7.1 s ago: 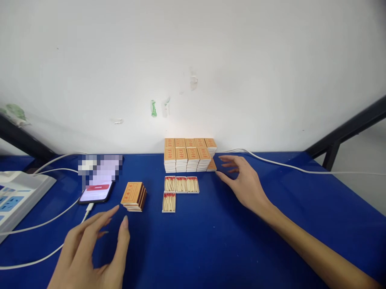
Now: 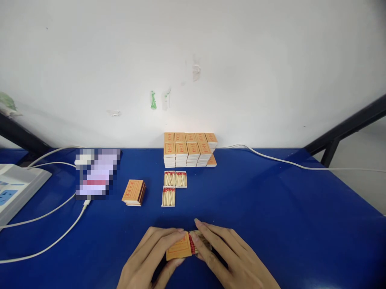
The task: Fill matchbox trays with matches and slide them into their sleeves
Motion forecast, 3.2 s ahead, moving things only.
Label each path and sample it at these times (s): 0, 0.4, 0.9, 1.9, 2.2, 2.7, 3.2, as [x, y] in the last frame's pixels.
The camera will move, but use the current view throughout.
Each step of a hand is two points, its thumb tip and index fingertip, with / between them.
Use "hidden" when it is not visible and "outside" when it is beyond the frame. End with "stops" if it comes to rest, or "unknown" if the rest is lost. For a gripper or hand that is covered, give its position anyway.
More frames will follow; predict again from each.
right hand: outside/[194, 236] outside/[194, 239] [204, 251]/[198, 251] [212, 247]/[198, 240] [207, 246]/[193, 236] [208, 242]/[195, 235] [204, 256]/[201, 242]

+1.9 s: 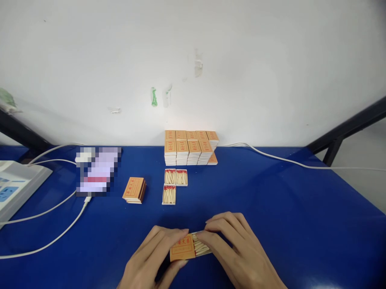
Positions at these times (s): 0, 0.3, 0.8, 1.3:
right hand: [213, 245]/[198, 238] [208, 243]/[194, 234] [209, 240]/[196, 233] [204, 253]/[201, 239]

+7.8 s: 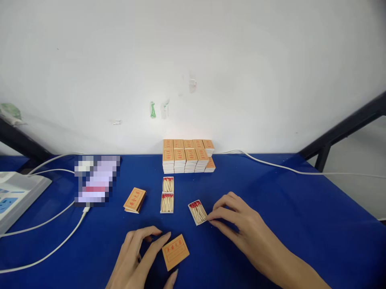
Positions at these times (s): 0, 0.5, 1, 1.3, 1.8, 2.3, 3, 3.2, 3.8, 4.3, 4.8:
orange matchbox sleeve: hidden hidden [173, 242] [174, 243] [175, 243] [176, 246] [176, 244] [175, 243] [175, 245] [178, 245] [182, 247]
matchbox tray with matches: [198, 212] [197, 214] [196, 236] [196, 241] [194, 240] [195, 240] [194, 237] [194, 236] [193, 238] [193, 238] [196, 244]
right hand: [212, 217]/[206, 221] [195, 222]/[200, 208] [201, 244]/[193, 227] [200, 251]/[189, 231] [207, 248]/[188, 233] [213, 257]/[191, 239] [214, 257]/[191, 237] [211, 265]/[190, 239] [212, 261]/[189, 238] [211, 259]/[190, 239] [200, 251]/[192, 234]

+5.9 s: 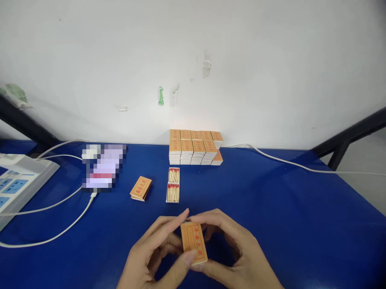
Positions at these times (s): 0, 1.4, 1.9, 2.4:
orange matchbox sleeve: [194, 243] [189, 248] [195, 236] [225, 172]
right hand: [189, 263]/[191, 227] [189, 251]/[183, 240] [196, 243]/[192, 211] [231, 182]/[232, 166]

